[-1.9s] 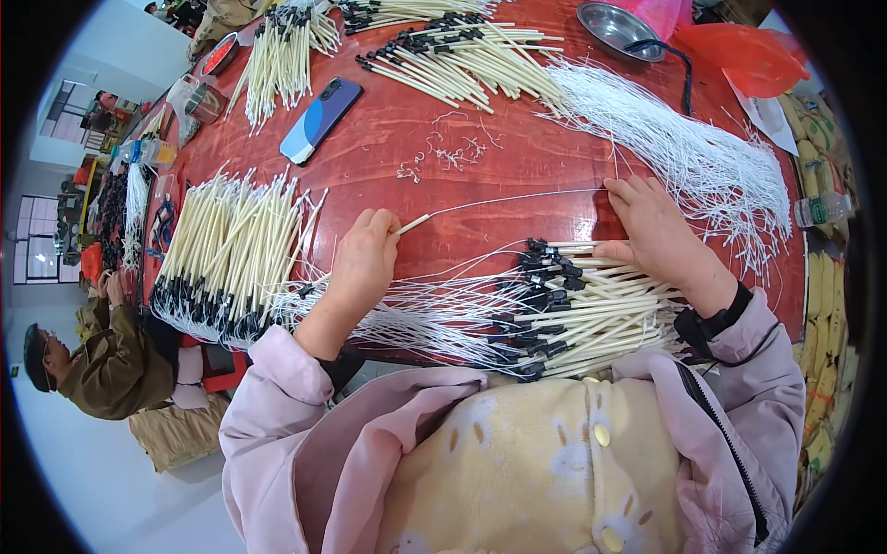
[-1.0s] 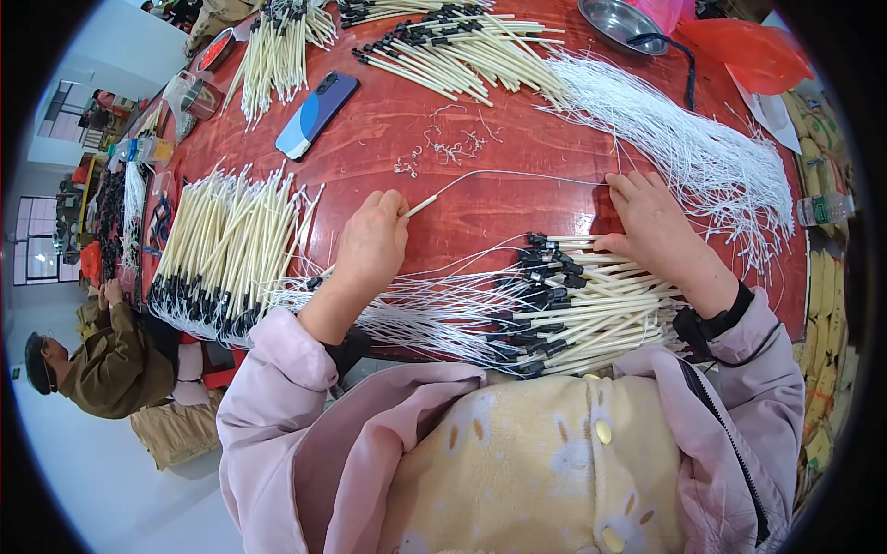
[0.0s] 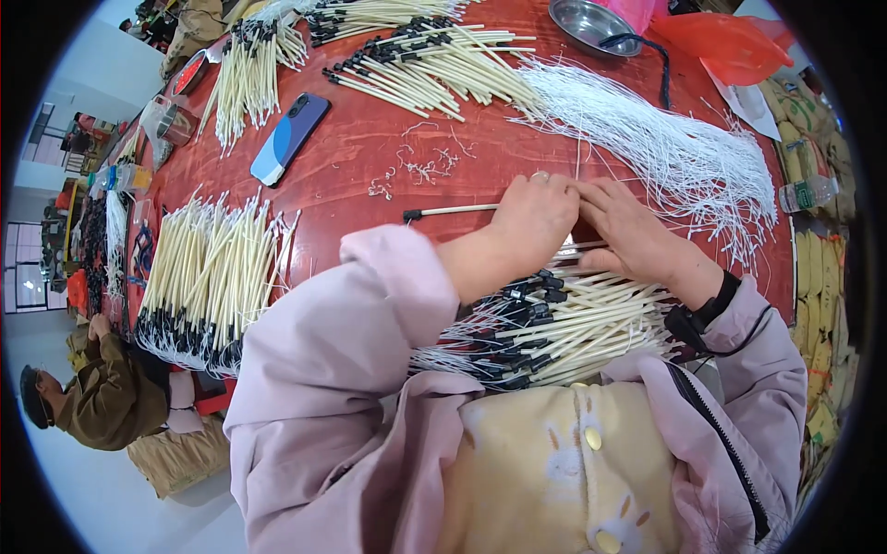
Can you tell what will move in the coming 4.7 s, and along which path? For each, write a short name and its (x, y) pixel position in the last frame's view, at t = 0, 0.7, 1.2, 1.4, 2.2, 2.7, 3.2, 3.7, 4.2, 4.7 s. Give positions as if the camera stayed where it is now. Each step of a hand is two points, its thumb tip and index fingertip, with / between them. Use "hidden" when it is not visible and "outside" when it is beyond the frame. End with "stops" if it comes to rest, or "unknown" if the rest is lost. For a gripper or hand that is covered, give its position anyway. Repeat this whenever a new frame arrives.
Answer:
cream tube with black tip: (485, 208) (479, 211) (570, 198) (603, 262) hidden hidden hidden hidden hidden hidden
thin white string: hidden hidden (404, 199) (411, 264) hidden hidden hidden hidden hidden hidden
thin white string: hidden hidden hidden hidden (592, 217) (583, 193) (563, 197) (532, 200) (519, 211) (512, 211)
left hand: (556, 216)/(562, 204) (421, 217)/(424, 206) (279, 231)/(282, 237) (210, 292)/(210, 298) (571, 204)/(574, 193) (545, 187)/(532, 183) (543, 193)/(533, 188) (428, 205)/(422, 210) (437, 147)/(426, 133) (467, 114)/(472, 109)
right hand: (581, 258)/(576, 206) (528, 220)/(538, 203) (610, 223)/(627, 220) (663, 268)/(681, 266) (604, 271)/(612, 242) (622, 246)/(622, 211) (585, 275)/(589, 205) (621, 259)/(633, 199) (615, 271)/(622, 201) (612, 270)/(620, 204)

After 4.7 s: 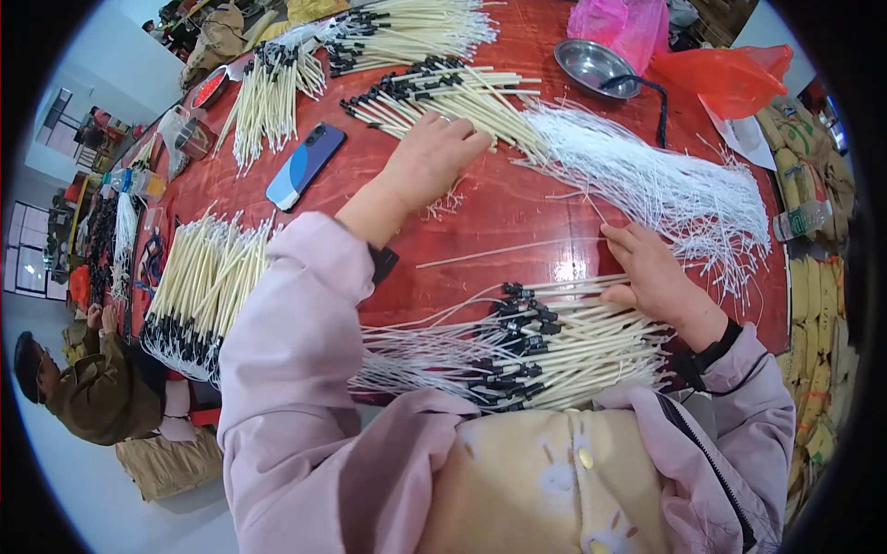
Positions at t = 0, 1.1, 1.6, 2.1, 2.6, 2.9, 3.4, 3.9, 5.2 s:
thin white string: (510, 249) (507, 244) (527, 242) (573, 244) (522, 256) (482, 267) (396, 288) hidden hidden
cream tube with black tip: hidden (346, 286) (388, 272) (488, 248) (461, 243) (468, 235) (562, 283) (577, 284) hidden
left hand: (471, 157)/(476, 151) (392, 271)/(395, 262) (438, 258)/(441, 255) (477, 265)/(461, 225) (390, 258)/(384, 253) (402, 247)/(397, 244) (209, 278)/(212, 276) (407, 252)/(400, 227) (553, 236)/(546, 225)
right hand: (603, 306)/(613, 242) (598, 306)/(612, 240) (597, 308)/(610, 241) (575, 267)/(573, 208) (530, 245)/(529, 238) (545, 244)/(544, 239) (668, 288)/(676, 287) (631, 318)/(628, 282) (600, 295)/(617, 242)

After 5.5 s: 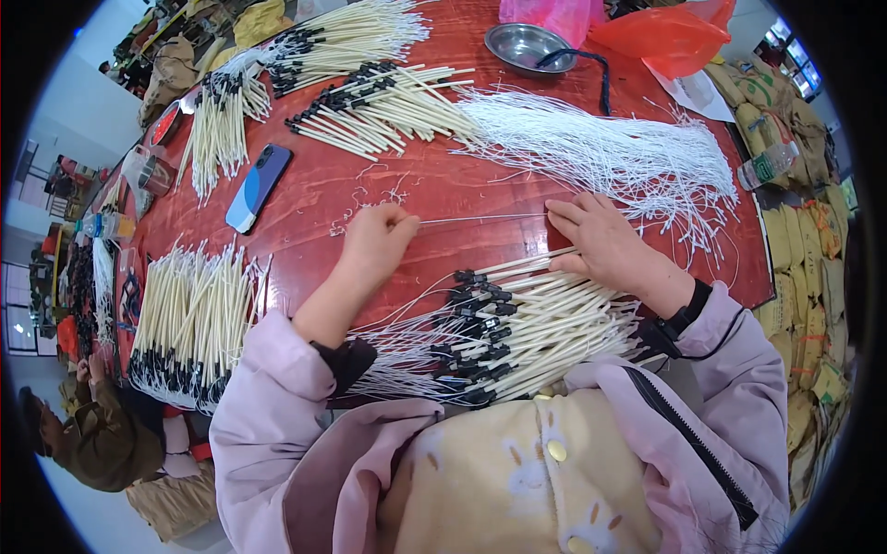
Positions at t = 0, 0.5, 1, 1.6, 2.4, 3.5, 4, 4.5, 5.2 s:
thin white string: (482, 217) (459, 238) (459, 234) (457, 230) (447, 231) (434, 230) (432, 232) (464, 235) hidden
cream tube with black tip: hidden hidden hidden hidden (291, 297) (294, 297) (296, 296) (349, 253) (425, 246)
left hand: (414, 223)/(404, 234) (371, 248)/(347, 242) (444, 137)/(447, 131) (443, 111)/(454, 102) (336, 268)/(335, 261) unknown
right hand: (554, 268)/(557, 215) (558, 265)/(553, 217) (553, 263)/(551, 221) (553, 255)/(549, 223) (554, 254)/(550, 223) (546, 276)/(542, 236) (544, 276)/(542, 238) (538, 277)/(535, 236) (496, 249)/(485, 226)

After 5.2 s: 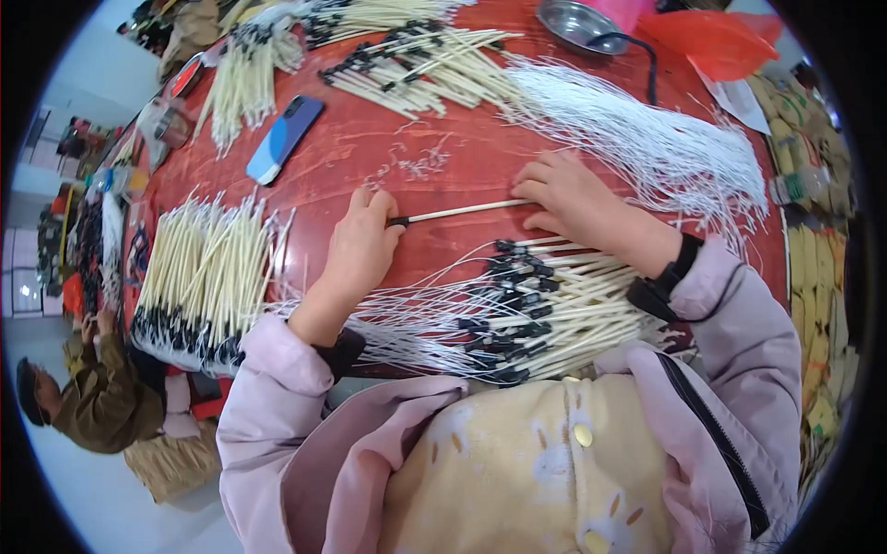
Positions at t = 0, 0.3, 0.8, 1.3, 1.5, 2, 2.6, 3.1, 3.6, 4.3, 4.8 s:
cream tube with black tip: (462, 211) (496, 223) (573, 238) hidden hidden hidden hidden hidden hidden hidden hidden
thin white string: hidden hidden hidden (561, 156) (533, 188) (481, 210) (466, 206) (469, 209) (481, 206) (461, 201) hidden
cream tube with black tip: hidden hidden hidden hidden hidden hidden hidden hidden hidden (357, 206) (301, 282)
left hand: (398, 225)/(383, 206) (415, 243)/(412, 206) (267, 291)/(255, 273) (534, 159)/(532, 150) (457, 216)/(463, 207) (377, 256)/(381, 248) (379, 244)/(376, 241) (380, 235)/(372, 225) (502, 89)/(506, 84) (385, 205)/(389, 194) (321, 270)/(320, 267)
right hand: (534, 221)/(525, 196) (560, 229)/(564, 222) (629, 297)/(622, 269) (609, 221)/(599, 179) (610, 221)/(599, 176) (571, 232)/(564, 178) (566, 232)/(554, 168) (561, 245)/(555, 180) (559, 255)/(557, 183) (563, 242)/(559, 178) unknown

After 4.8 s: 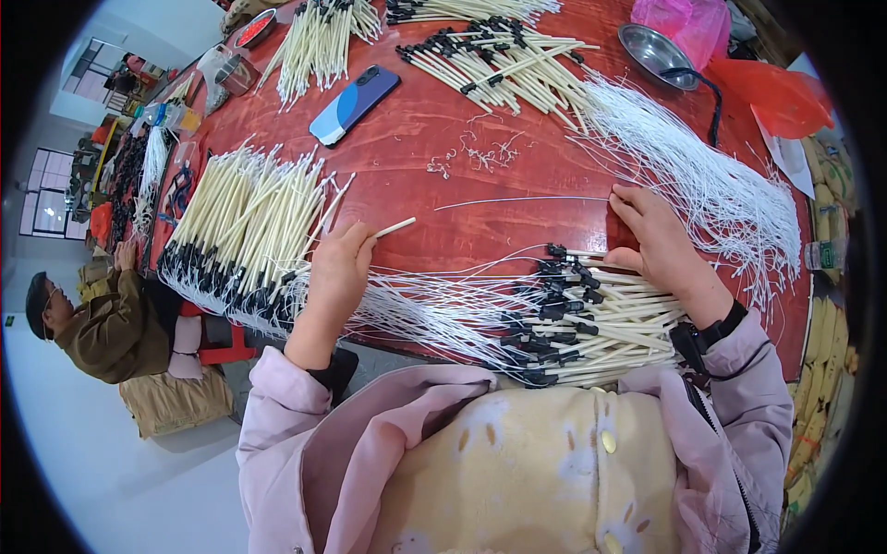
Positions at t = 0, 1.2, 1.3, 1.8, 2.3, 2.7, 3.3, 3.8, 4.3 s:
thin white string: hidden (554, 198) (547, 198) (508, 202) (452, 210) hidden hidden hidden hidden
cream tube with black tip: (346, 248) (441, 210) (495, 201) (513, 202) (590, 218) (619, 259) hidden hidden hidden
thin white string: hidden hidden hidden hidden hidden hidden (662, 225) (577, 198) (556, 198)
left hand: (371, 239)/(371, 236) (463, 216)/(465, 212) (517, 216)/(521, 209) (459, 212)/(452, 193) (358, 214)/(359, 208) (341, 236)/(332, 202) (625, 227)/(628, 216) (489, 183)/(490, 184) (464, 189)/(462, 187)

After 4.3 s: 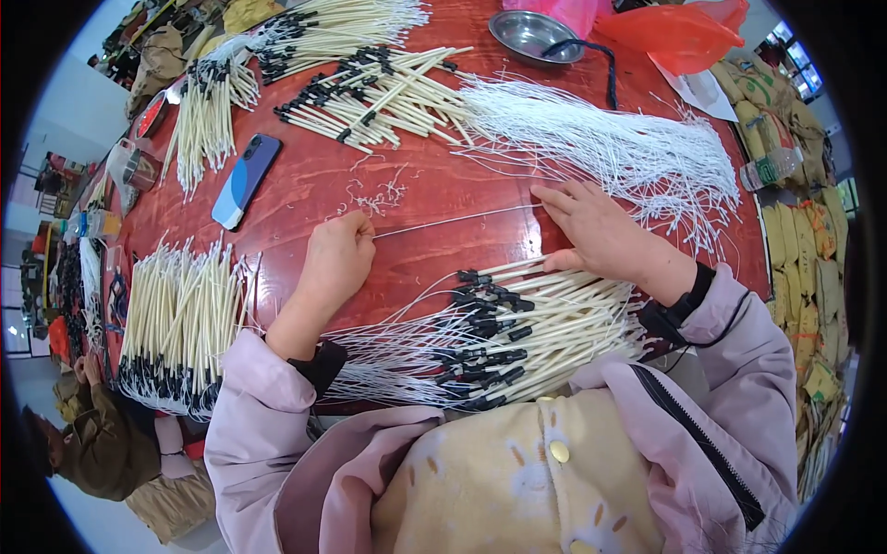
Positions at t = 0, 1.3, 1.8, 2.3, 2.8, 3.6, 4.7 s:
thin white string: (457, 219) (457, 220) (461, 217) (469, 214) (435, 218) stops
cream tube with black tip: hidden (467, 83) (479, 90) (501, 104) (264, 277) (268, 273) (267, 264)
left hand: (365, 237)/(364, 235) (468, 89)/(474, 83) (503, 88)/(513, 81) (510, 132)/(529, 114) (285, 264)/(286, 250) (292, 263)/(295, 248) (292, 254)/(294, 240)
right hand: (551, 266)/(547, 199) (542, 275)/(554, 214) stops

